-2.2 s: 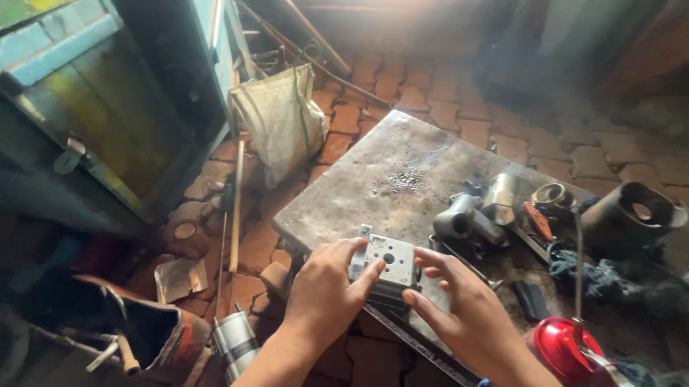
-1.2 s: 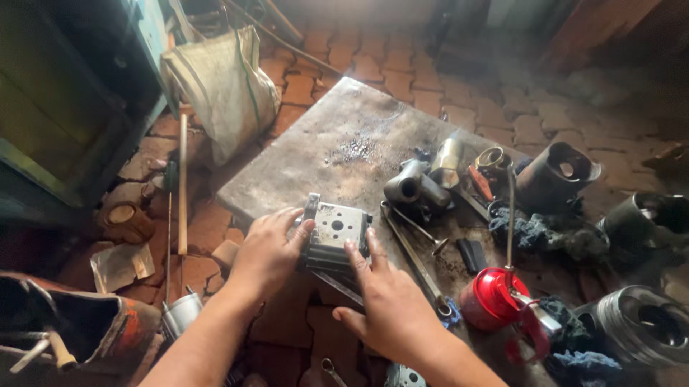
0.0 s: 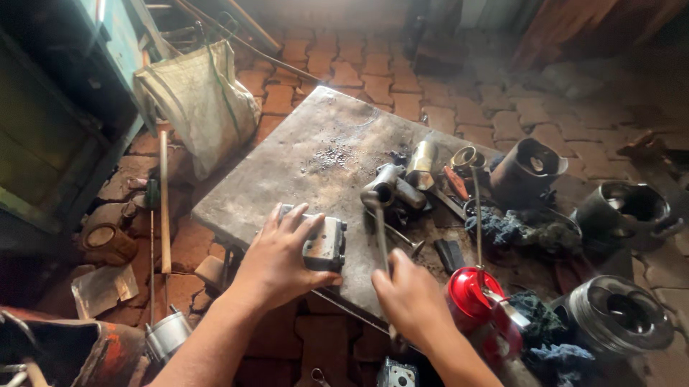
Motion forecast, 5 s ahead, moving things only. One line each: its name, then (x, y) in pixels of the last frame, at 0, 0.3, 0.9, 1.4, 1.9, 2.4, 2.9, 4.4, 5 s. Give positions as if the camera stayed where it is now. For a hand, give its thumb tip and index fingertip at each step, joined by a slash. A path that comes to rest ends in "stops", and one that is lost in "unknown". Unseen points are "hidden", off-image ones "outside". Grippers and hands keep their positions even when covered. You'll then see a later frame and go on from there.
long offset ring spanner: (385, 269) (376, 312) (361, 333) (355, 333) (348, 330) (347, 331) (356, 330) (377, 236) (361, 228)
left hand: (335, 284)/(321, 214) (335, 285)/(320, 213) (335, 285)/(321, 210) (337, 282)/(322, 209) (321, 298)/(324, 214) (315, 296)/(322, 212) (318, 294)/(325, 215) stops
right hand: (381, 273)/(392, 269) (383, 340)/(379, 293) (363, 383)/(367, 307) (353, 382)/(370, 304) (310, 368)/(338, 313) (339, 368)/(338, 353) (347, 360)/(348, 343) (370, 227)/(370, 242) (351, 221)/(356, 225)

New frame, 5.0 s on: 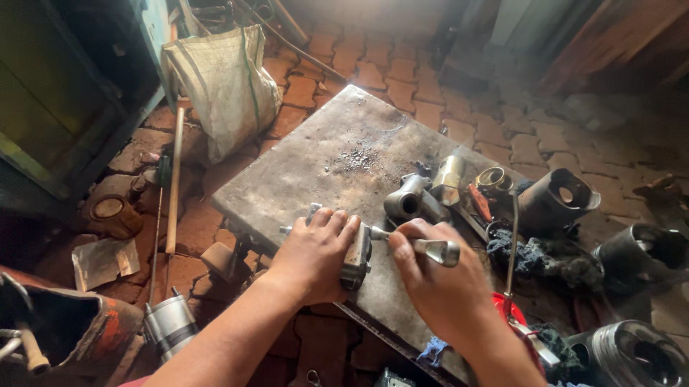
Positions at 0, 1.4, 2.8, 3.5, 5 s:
long offset ring spanner: (412, 244) (419, 316) (407, 262) (380, 354) (406, 231)
left hand: (341, 298)/(353, 217) (343, 297)/(358, 210) stops
right hand: (397, 234)/(399, 238) (416, 301)/(406, 300) (393, 255)/(394, 268) (371, 346)/(375, 337) (393, 220)/(393, 229)

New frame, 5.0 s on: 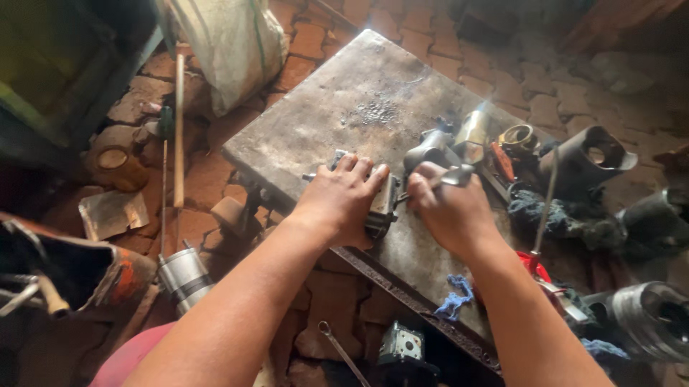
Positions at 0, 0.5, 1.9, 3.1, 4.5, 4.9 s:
long offset ring spanner: (427, 187) (399, 271) (415, 266) (411, 269) (465, 164) (455, 150)
right hand: (415, 175)/(414, 186) (401, 288)/(395, 259) (411, 261)/(411, 235) (412, 319)/(397, 288) (519, 111)/(477, 137) (497, 87)/(473, 107)

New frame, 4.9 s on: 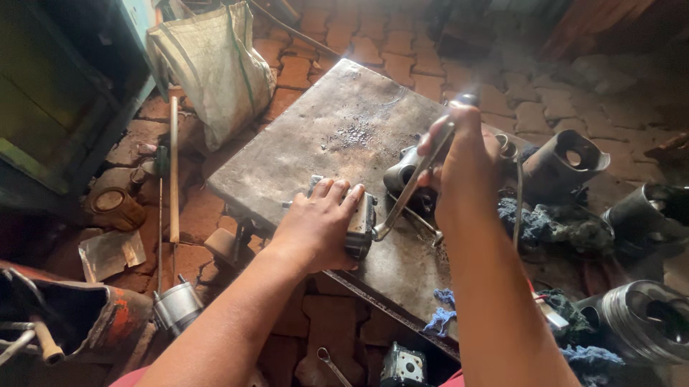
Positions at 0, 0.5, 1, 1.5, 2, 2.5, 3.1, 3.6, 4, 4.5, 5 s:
long offset ring spanner: (423, 169) (423, 186) (425, 188) (406, 309) (382, 313) (409, 302) (432, 222) (403, 257) (397, 287) (409, 249) (417, 214)
right hand: (456, 105)/(436, 126) (442, 137)/(426, 154) (395, 197)/(404, 201) (380, 306)/(393, 302) (375, 342)/(379, 314) (388, 284)/(393, 278) (411, 207)/(406, 207) (386, 249)/(386, 237) (383, 269)/(388, 260) (390, 244)/(390, 246) (391, 210)/(390, 212)

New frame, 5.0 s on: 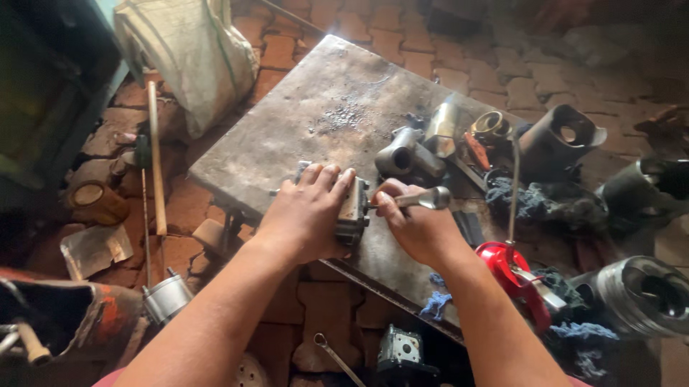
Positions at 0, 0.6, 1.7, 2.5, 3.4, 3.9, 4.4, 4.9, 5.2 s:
long offset ring spanner: (407, 200) (407, 261) (388, 309) (418, 217) (404, 296) (414, 238) (402, 188) (380, 315) (412, 307)
right hand: (381, 197)/(380, 199) (393, 251)/(388, 244) (378, 310)/(379, 295) (396, 206)/(393, 202) (389, 290)/(385, 277) (391, 230)/(389, 229) (389, 187)/(387, 200) (365, 332)/(378, 317) (387, 300)/(395, 298)

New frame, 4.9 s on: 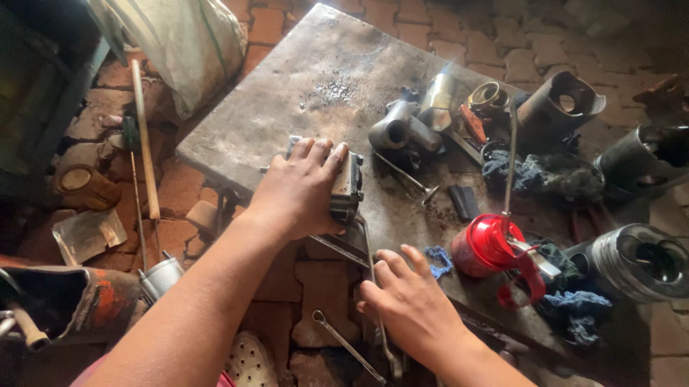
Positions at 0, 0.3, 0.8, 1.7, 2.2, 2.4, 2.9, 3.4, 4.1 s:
long offset ring spanner: (376, 292) (407, 283) (430, 201) (381, 274) (440, 141) (433, 116) (418, 87) (382, 230) (391, 212)
right hand: (361, 308)/(373, 294) (382, 276)/(390, 274) (399, 186)/(392, 194) (366, 281)/(382, 263) (424, 135)/(414, 143) (421, 109)/(416, 109) (407, 81)/(404, 85) (398, 244)/(376, 231) (400, 240)/(395, 236)

